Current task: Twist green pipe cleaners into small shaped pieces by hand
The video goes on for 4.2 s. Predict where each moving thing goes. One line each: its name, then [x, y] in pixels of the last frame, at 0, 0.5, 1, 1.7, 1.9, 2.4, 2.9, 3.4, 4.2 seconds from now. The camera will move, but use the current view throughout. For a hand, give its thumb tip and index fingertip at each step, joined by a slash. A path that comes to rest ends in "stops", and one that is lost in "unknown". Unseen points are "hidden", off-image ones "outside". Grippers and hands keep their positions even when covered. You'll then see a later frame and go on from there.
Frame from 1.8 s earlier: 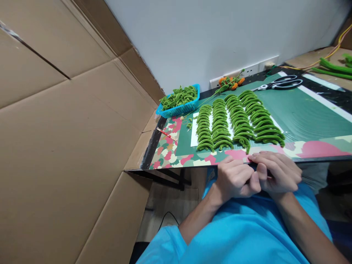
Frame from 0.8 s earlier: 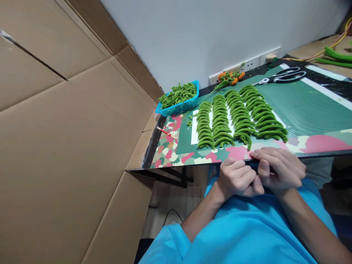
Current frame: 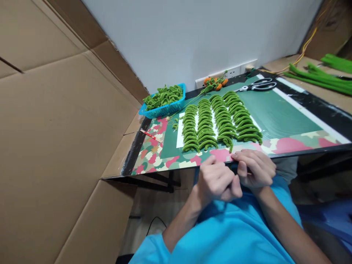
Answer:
left hand: [237, 177]/[227, 188] [240, 160]/[233, 173] [239, 162]/[232, 175] [239, 164]/[234, 175] [238, 165]/[234, 175] [238, 170]/[232, 181] [238, 171]/[231, 183] [238, 176]/[231, 187] [243, 161]/[234, 173]

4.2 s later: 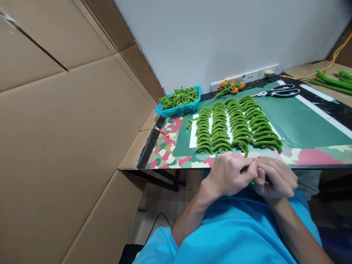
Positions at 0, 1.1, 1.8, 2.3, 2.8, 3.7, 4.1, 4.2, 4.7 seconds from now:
short green pipe cleaner piece: [252, 182] hidden hidden hidden hidden [257, 196] hidden hidden hidden
left hand: [259, 165]/[247, 177] [254, 170]/[248, 178] [252, 176]/[243, 185] [253, 189]/[242, 192] [257, 196]/[242, 203] [259, 176]/[251, 185] [256, 177]/[251, 187] [256, 177]/[250, 188] [255, 185]/[248, 192]

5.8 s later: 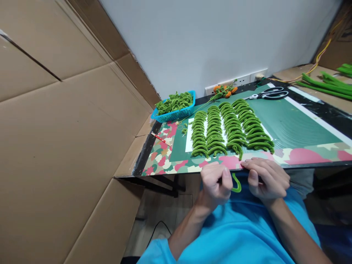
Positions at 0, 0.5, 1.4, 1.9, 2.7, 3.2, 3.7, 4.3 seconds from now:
short green pipe cleaner piece: [238, 183] [246, 178] [245, 178] hidden hidden hidden hidden hidden
left hand: [230, 169]/[223, 186] [247, 164]/[239, 175] [246, 163]/[239, 174] [245, 164]/[240, 174] [242, 170]/[236, 178] [240, 174]/[234, 182] [241, 175]/[233, 183] [240, 176]/[234, 185]

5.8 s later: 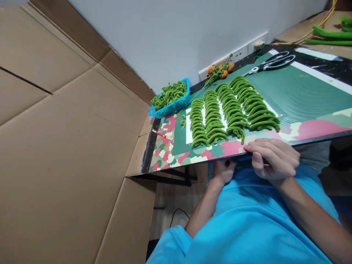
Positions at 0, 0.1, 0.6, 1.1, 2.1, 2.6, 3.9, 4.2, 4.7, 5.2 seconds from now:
left hand: [234, 158]/[236, 158] [238, 162]/[239, 164] [242, 158]/[242, 149] [241, 157]/[241, 148] [240, 156]/[240, 147] unknown

